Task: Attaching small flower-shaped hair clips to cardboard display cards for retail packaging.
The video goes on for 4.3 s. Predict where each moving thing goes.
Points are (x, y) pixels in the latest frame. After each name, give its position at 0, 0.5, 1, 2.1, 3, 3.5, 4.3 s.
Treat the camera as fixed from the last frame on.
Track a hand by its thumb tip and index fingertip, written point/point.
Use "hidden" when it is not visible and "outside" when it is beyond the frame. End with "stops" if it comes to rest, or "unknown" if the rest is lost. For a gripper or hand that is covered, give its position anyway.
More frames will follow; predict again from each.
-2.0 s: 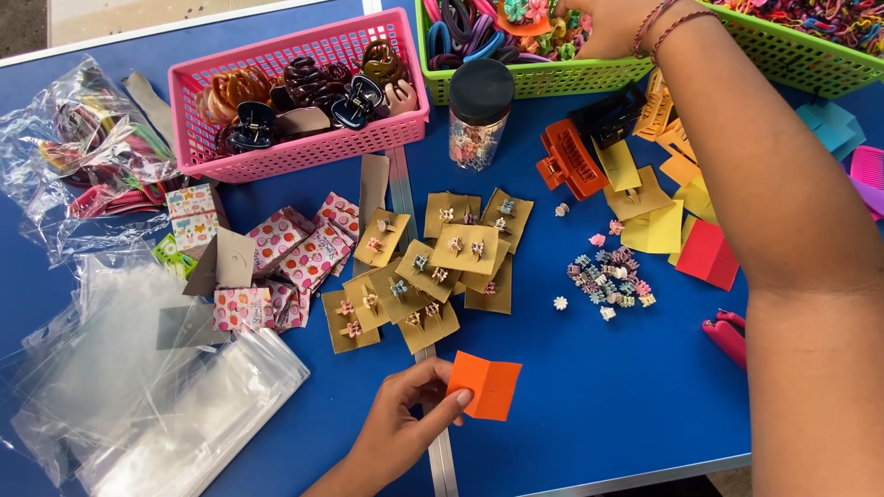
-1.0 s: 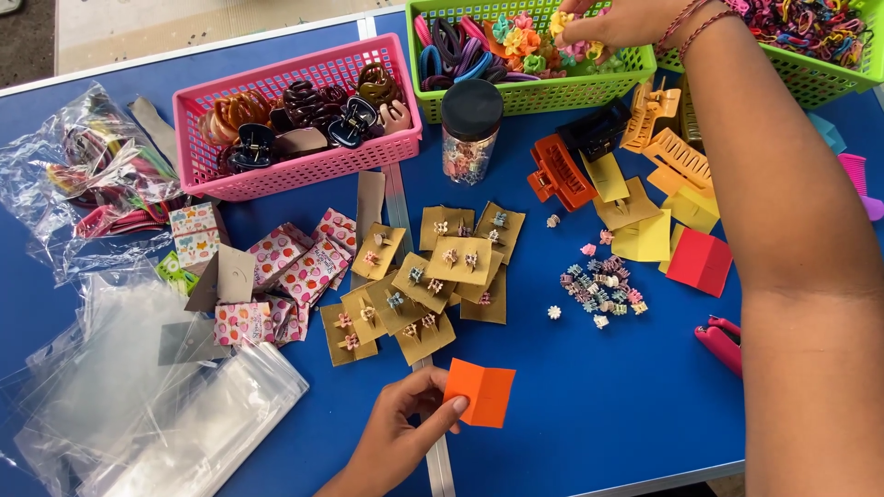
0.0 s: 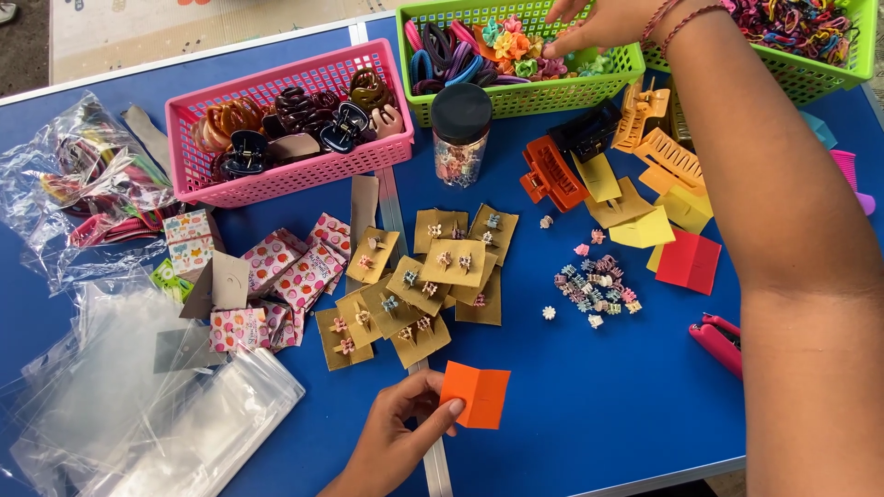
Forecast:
orange display card: (474, 395) (475, 395) (475, 396) (474, 395) (469, 394) (428, 358) (429, 348)
bunch of colorful flower clips: (566, 61) (548, 46) (548, 48) (548, 36) (547, 227) (545, 367) (519, 361)
left hand: (461, 398)/(469, 392) (459, 401)/(469, 392) (461, 403)/(470, 393) (461, 399)/(470, 396) (453, 402)/(463, 392) (413, 369)/(425, 363) (420, 360)/(427, 352)
right hand: (544, 56)/(551, 27) (553, 74)/(527, 25) (554, 73)/(528, 24) (540, 68)/(529, 30) unknown

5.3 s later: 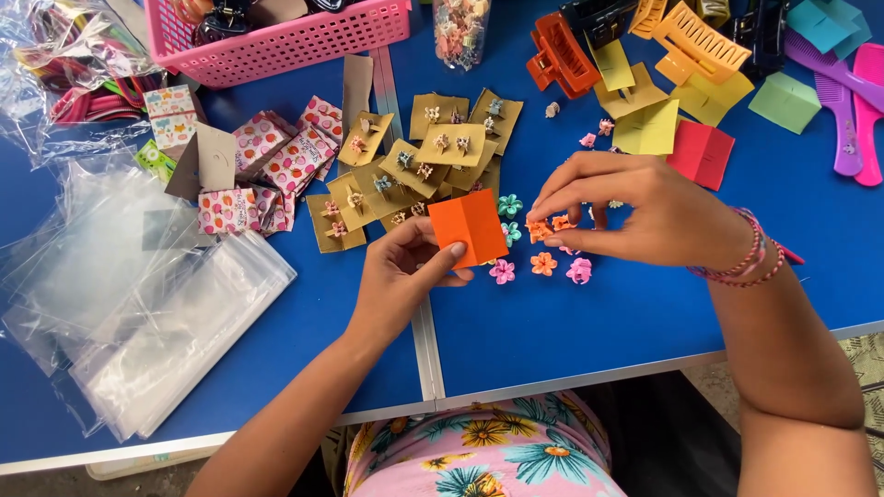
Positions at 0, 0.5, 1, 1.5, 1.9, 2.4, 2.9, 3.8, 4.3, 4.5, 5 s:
orange flower clip: (540, 231) (490, 250) (495, 249) (495, 238) stops
left hand: (459, 252)/(463, 227) (475, 259)/(483, 244) (486, 262)/(485, 242) (471, 247)/(471, 238) (461, 257)/(470, 233) (467, 266)/(476, 244) stops
right hand: (556, 248)/(532, 220) (505, 262)/(488, 254) (496, 265)/(489, 255) (512, 248)/(497, 235) (514, 258)/(502, 235) (516, 262)/(503, 239) (520, 263)/(505, 244) (520, 268)/(503, 249) (519, 267)/(503, 247) stops

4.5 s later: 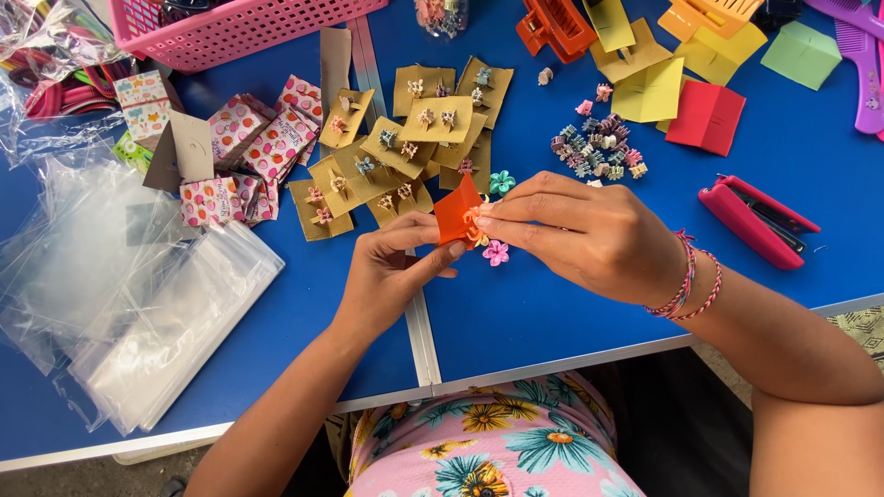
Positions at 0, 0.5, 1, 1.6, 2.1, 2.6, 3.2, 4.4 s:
orange flower clip: (477, 225) (476, 219) (476, 218) (475, 221) (476, 225) (506, 169) hidden hidden
right hand: (505, 245)/(489, 224) (503, 246)/(486, 222) (503, 246)/(488, 223) (505, 241)/(485, 223) (510, 252)/(493, 233) (524, 185)/(516, 154) outside (524, 220)/(515, 195)

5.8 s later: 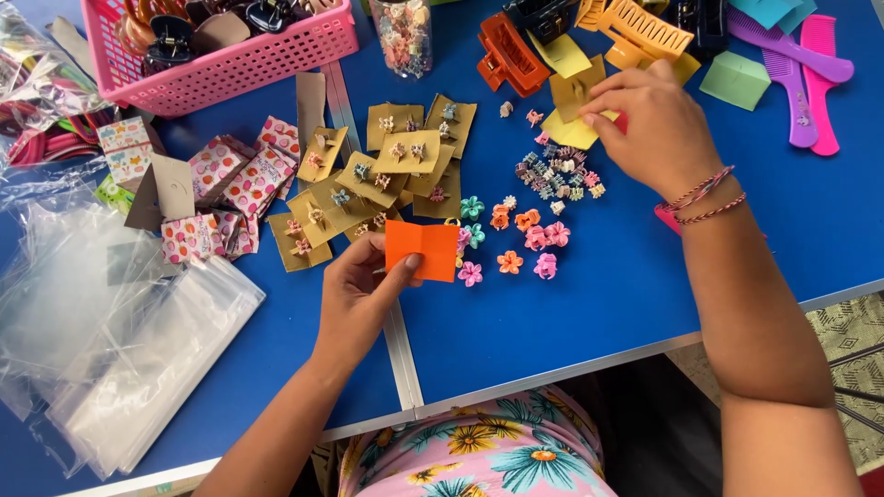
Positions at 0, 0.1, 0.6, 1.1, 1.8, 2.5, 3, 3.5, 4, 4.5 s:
orange display card: (421, 251) (420, 244) (421, 232) (414, 230) (411, 228) (412, 228) (430, 239) (426, 260) (440, 271) (431, 264)
orange flower clip: (528, 220) (528, 220) (526, 220) (525, 197) (524, 216) (517, 220) hidden hidden hidden (507, 228)
left hand: (414, 260)/(417, 250) (413, 261)/(415, 249) (419, 260)/(422, 243) (411, 258)/(412, 241) (405, 256)/(407, 239) (407, 258)/(411, 236) (420, 265)/(425, 248) (435, 287)/(443, 266) (440, 287)/(412, 249) (430, 277)/(427, 259)
right hand: (588, 117)/(587, 101) (591, 114)/(590, 83) (531, 231)/(524, 208) (544, 204)/(540, 187) (530, 229)/(515, 196) (522, 234)/(517, 214) (478, 258)/(470, 238) (453, 285)/(443, 254) (460, 286)/(446, 261) (499, 232)/(492, 206)

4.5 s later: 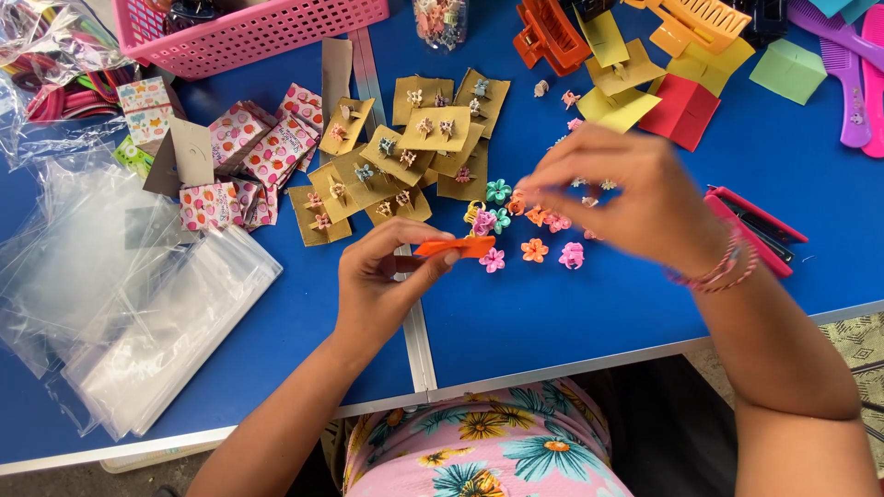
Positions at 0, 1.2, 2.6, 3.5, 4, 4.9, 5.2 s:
orange display card: (456, 247) (460, 250) (455, 253) (449, 248) (463, 268) (460, 244) (459, 245)
orange flower clip: (537, 214) (483, 232) (478, 243) (465, 259) (472, 288) (465, 248) (461, 248)
left hand: (454, 261)/(451, 241) (461, 262)/(459, 236) (464, 265)/(461, 245) (452, 259)/(443, 229) (459, 261)/(458, 246) (471, 273)/(462, 224) (469, 270)/(459, 224)
right hand: (529, 218)/(523, 190) (499, 243)/(483, 214) (491, 258)/(481, 227) (504, 233)/(489, 217) (489, 260)/(464, 249) (496, 240)/(491, 228) (492, 245)/(489, 231)

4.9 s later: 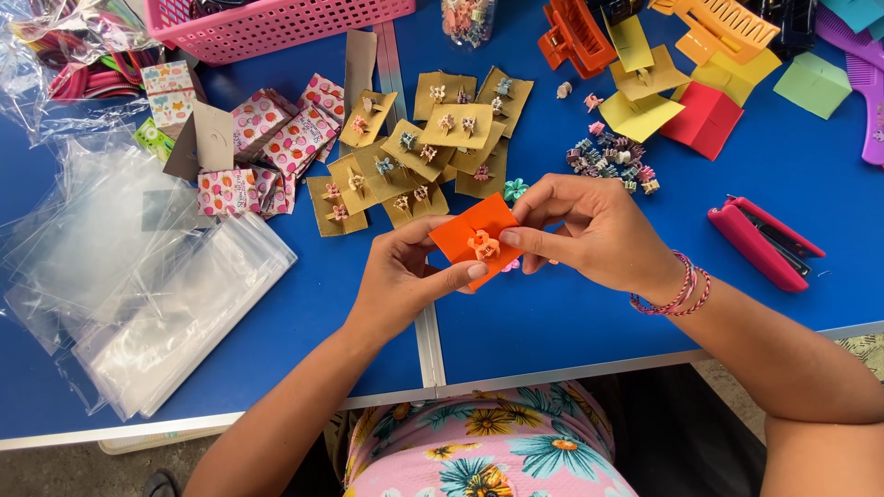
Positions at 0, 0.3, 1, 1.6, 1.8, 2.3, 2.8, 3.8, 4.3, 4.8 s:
orange display card: (477, 240) (475, 241) (426, 277) stops
orange flower clip: (482, 244) (478, 244) (426, 277) (422, 277) (422, 277) (422, 277) (422, 277) hidden hidden hidden
yellow display card: (641, 116) (641, 116) (641, 116) (641, 116) (641, 116) (641, 116) (633, 114) (482, 240) (483, 233) (483, 227)
left hand: (486, 270)/(478, 221) (484, 267)/(476, 220) (425, 287)/(427, 224) (394, 232)/(391, 215) (365, 198)/(359, 186) (350, 195)/(354, 205) (384, 212)/(387, 219) (466, 248)/(478, 230) (476, 265)/(481, 219) (470, 255)/(471, 206)
right hand: (513, 238)/(508, 226) (509, 243)/(506, 229) (543, 208)/(549, 185) (572, 174)/(585, 154) (617, 124)/(634, 101) (682, 122)/(694, 116) (665, 117)/(670, 103) (525, 253)/(515, 245) (497, 259)/(502, 237) (515, 256)/(517, 221)

